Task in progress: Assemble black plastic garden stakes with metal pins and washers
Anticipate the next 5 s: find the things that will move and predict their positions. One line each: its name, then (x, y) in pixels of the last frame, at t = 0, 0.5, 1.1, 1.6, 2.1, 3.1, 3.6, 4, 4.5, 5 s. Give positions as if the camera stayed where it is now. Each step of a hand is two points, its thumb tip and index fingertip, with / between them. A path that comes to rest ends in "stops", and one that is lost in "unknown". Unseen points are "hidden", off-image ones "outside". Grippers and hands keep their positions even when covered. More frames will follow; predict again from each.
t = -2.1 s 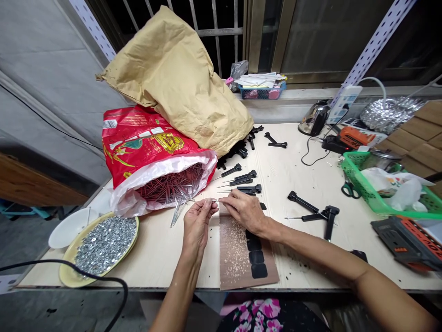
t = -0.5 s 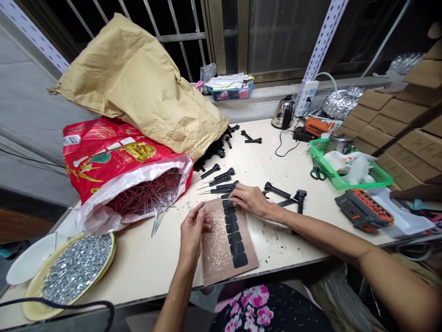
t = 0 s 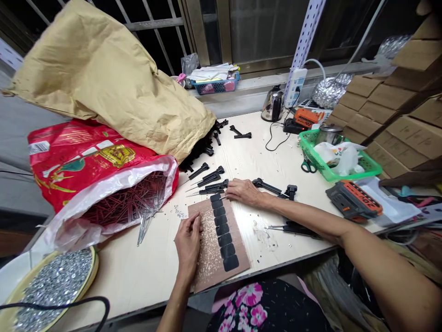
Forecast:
black plastic stake with metal pin: (243, 194) (245, 195) (247, 218) (280, 186) hidden hidden hidden hidden hidden hidden
black plastic stake with metal pin: (211, 191) (211, 191) (211, 191) (211, 191) (215, 190) (207, 188) (210, 201) (215, 200) (220, 202) (223, 201)
left hand: (199, 219)/(200, 214) (200, 218)/(200, 214) (202, 218)/(201, 213) (198, 220)/(200, 215) (180, 225)/(183, 220) (179, 216)/(179, 218) (175, 211)/(175, 211) (180, 211)/(180, 210) (190, 210)/(190, 207) (193, 209)/(193, 207)
right hand: (226, 195)/(228, 194) (233, 207)/(236, 215) (232, 226)/(236, 230) (261, 192)/(266, 193) (200, 195)/(203, 192) (191, 195)/(188, 195) (195, 209)/(186, 207) (200, 209)/(192, 208) (203, 207)/(205, 206) (202, 207)/(207, 207)

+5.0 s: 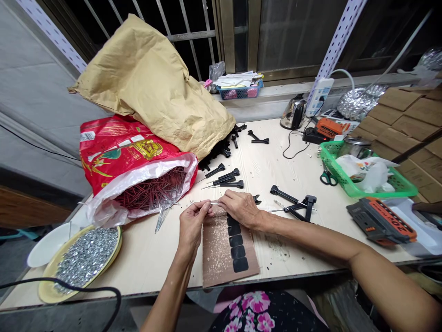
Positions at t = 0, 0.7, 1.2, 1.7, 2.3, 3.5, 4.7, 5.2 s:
black plastic stake with metal pin: (238, 201) (239, 205) (256, 198) (257, 198) (256, 209) hidden hidden hidden
black plastic stake with metal pin: (232, 184) (232, 184) (232, 184) (232, 184) (232, 184) (230, 184) (229, 196) (234, 198)
left hand: (211, 204)/(210, 203) (214, 205)/(213, 203) (212, 208)/(208, 202) (213, 209)/(209, 204) (213, 209)/(210, 204) (190, 215)/(189, 210) (200, 197)/(199, 198) (202, 201)/(200, 199)
right hand: (219, 204)/(223, 204) (222, 205)/(221, 204) (241, 196)/(240, 196) (245, 210)/(246, 215) (245, 220)/(245, 226) (220, 187)/(221, 185) (214, 197)/(209, 196) (216, 200)/(215, 200)

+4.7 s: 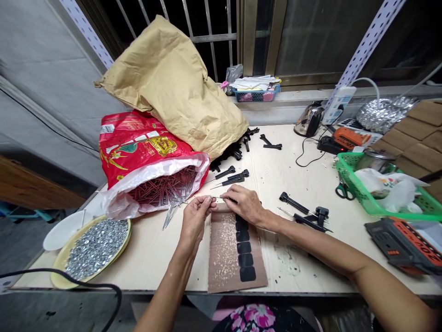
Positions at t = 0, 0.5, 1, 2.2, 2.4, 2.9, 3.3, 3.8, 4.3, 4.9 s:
black plastic stake with metal pin: (240, 199) (246, 203) (251, 200) (255, 205) (261, 204) (269, 226) (268, 226) (266, 225) hidden hidden
left hand: (213, 198)/(211, 199) (215, 202)/(212, 200) (224, 203)/(222, 202) (233, 202)/(232, 202) (224, 200)/(228, 200) (223, 209)/(222, 203) (224, 210)/(222, 203) (223, 210)/(221, 203) (210, 210)/(210, 204) (195, 206)/(198, 206)
right hand: (226, 199)/(221, 198) (228, 203)/(226, 202) (235, 202)/(235, 203) (237, 204)/(237, 204) (245, 204)/(245, 204) (254, 226)/(255, 233) unknown

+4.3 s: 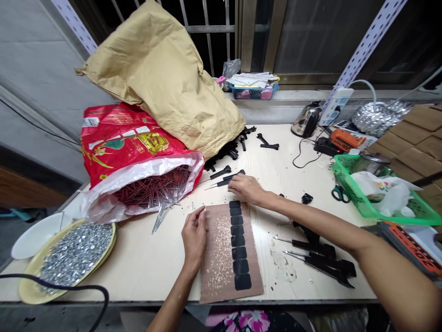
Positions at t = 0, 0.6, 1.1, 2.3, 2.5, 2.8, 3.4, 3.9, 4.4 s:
black plastic stake with metal pin: (230, 183) (227, 184) (230, 199) (246, 208) (251, 208) (251, 208) (251, 210) (258, 215) (260, 215)
left hand: (203, 214)/(204, 207) (188, 208)/(191, 208) (196, 202)/(195, 202) (223, 204)/(220, 204) (226, 205)/(222, 205) (228, 205)/(224, 204) (227, 208)/(224, 207) (234, 210)/(230, 210) (235, 213)/(231, 213)
right hand: (230, 189)/(233, 189) (212, 186)/(211, 187) (207, 203)/(208, 201) (230, 205)/(231, 213) (231, 207)/(233, 209) (232, 207)/(234, 208) (232, 210)/(234, 210) (240, 210)/(242, 214) (240, 213)/(241, 214)

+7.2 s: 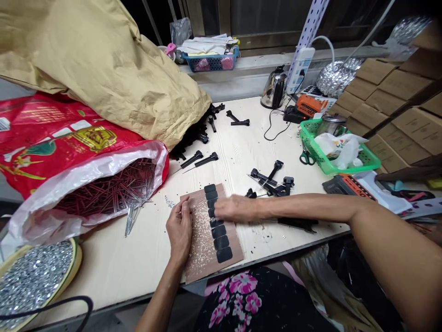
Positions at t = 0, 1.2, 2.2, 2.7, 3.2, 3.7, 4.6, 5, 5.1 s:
black plastic stake with metal pin: (207, 160) (209, 167) (212, 189) (215, 189) (218, 191) (219, 190) (229, 190) (239, 197) (238, 202)
left hand: (187, 204)/(188, 198) (159, 204)/(164, 197) (172, 193)/(172, 192) (178, 191)/(178, 191) (186, 192)/(184, 189) (187, 192)/(187, 190) (194, 199)/(194, 189) unknown
right hand: (216, 212)/(223, 213) (194, 170)/(196, 171) (191, 194)/(185, 191) (195, 192)/(189, 191) (197, 194)/(200, 193) (197, 193)/(201, 194) (212, 194)/(212, 194) (222, 206)/(225, 209) (222, 211)/(227, 215)

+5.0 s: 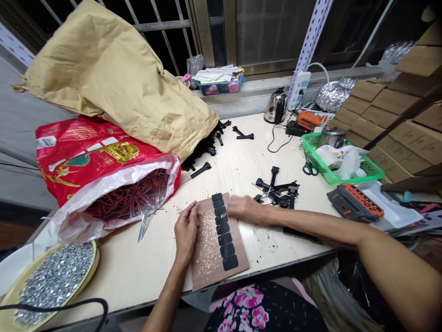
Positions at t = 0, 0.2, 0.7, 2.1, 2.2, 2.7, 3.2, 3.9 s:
black plastic stake with metal pin: (200, 171) (200, 171) (200, 171) (211, 177) (211, 180) (209, 201) (217, 203) (227, 202)
right hand: (229, 213)/(232, 217) (230, 217)/(234, 222) (228, 213)/(231, 217) (193, 181)/(193, 182) (194, 184)/(194, 184) (190, 207)/(183, 205) (196, 208)/(191, 207) (204, 209)/(207, 207)

